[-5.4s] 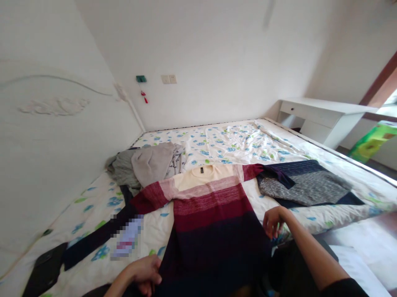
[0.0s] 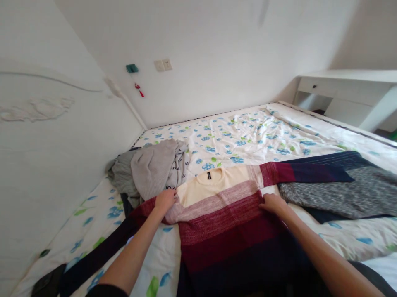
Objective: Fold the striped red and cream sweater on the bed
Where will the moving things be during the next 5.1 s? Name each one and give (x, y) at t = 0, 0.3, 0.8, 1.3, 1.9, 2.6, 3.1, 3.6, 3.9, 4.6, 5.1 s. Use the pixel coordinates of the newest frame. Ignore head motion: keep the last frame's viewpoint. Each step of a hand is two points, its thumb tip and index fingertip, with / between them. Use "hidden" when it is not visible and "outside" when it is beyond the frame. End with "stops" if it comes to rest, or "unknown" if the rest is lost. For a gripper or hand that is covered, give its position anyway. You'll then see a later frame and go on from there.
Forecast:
striped red and cream sweater: (226, 231) (226, 227) (223, 221) (221, 220) (227, 228) stops
left hand: (176, 198)/(176, 194) (166, 185)/(165, 187) (194, 173)/(194, 174) (200, 204)/(202, 196) (182, 223)/(183, 225) (181, 226)/(187, 224) (177, 210)/(183, 209) (189, 220)/(193, 211) (187, 220)/(193, 218) (187, 222)/(193, 222) (189, 226)/(192, 223)
right hand: (260, 207)/(264, 203) (262, 206)/(265, 201) (261, 202)/(263, 200) (298, 176)/(301, 173) (287, 156)/(289, 147) (259, 200)/(250, 196) (260, 193)/(260, 189) (257, 196)/(253, 195) (258, 191)/(257, 195) (243, 171)/(241, 172) (252, 184)/(247, 177)

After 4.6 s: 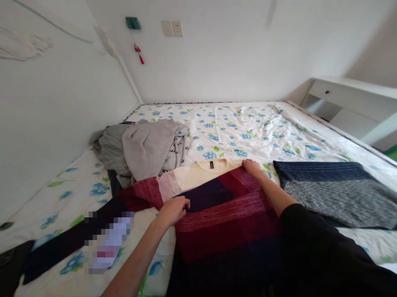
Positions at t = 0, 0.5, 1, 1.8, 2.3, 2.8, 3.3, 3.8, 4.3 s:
left hand: (182, 210)/(189, 210) (185, 214)/(188, 212) (171, 212)/(174, 212) unknown
right hand: (246, 164)/(243, 165) (254, 180)/(248, 172) (257, 221)/(253, 204) (253, 230)/(247, 219) unknown

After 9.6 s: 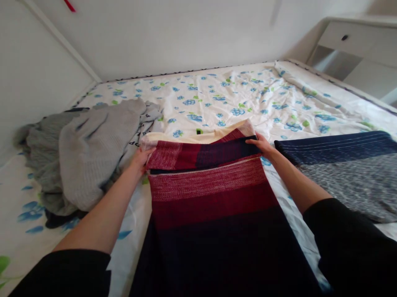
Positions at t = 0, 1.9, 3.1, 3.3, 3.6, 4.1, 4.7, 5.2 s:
striped red and cream sweater: (214, 200) (214, 214) (214, 218) (214, 221) (217, 222) (218, 237) (217, 231) (216, 233)
right hand: (244, 141)/(245, 133) (282, 254)/(295, 250) (277, 225)/(286, 229) (279, 224)/(288, 230) (283, 223)/(295, 229) (304, 286)/(306, 266) (279, 245)/(292, 242) (299, 278)/(308, 266)

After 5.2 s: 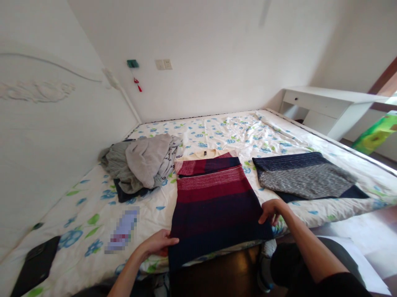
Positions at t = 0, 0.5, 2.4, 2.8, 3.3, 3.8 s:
left hand: (181, 243)/(172, 246) (180, 214)/(172, 221) (177, 216)/(173, 220) (182, 169)/(179, 169) (184, 164)/(182, 163) (172, 191)/(169, 187)
right hand: (260, 226)/(267, 222) (252, 202)/(261, 205) (256, 200)/(262, 202) (239, 159)/(241, 158) (229, 153)/(233, 151) (246, 176)/(248, 181)

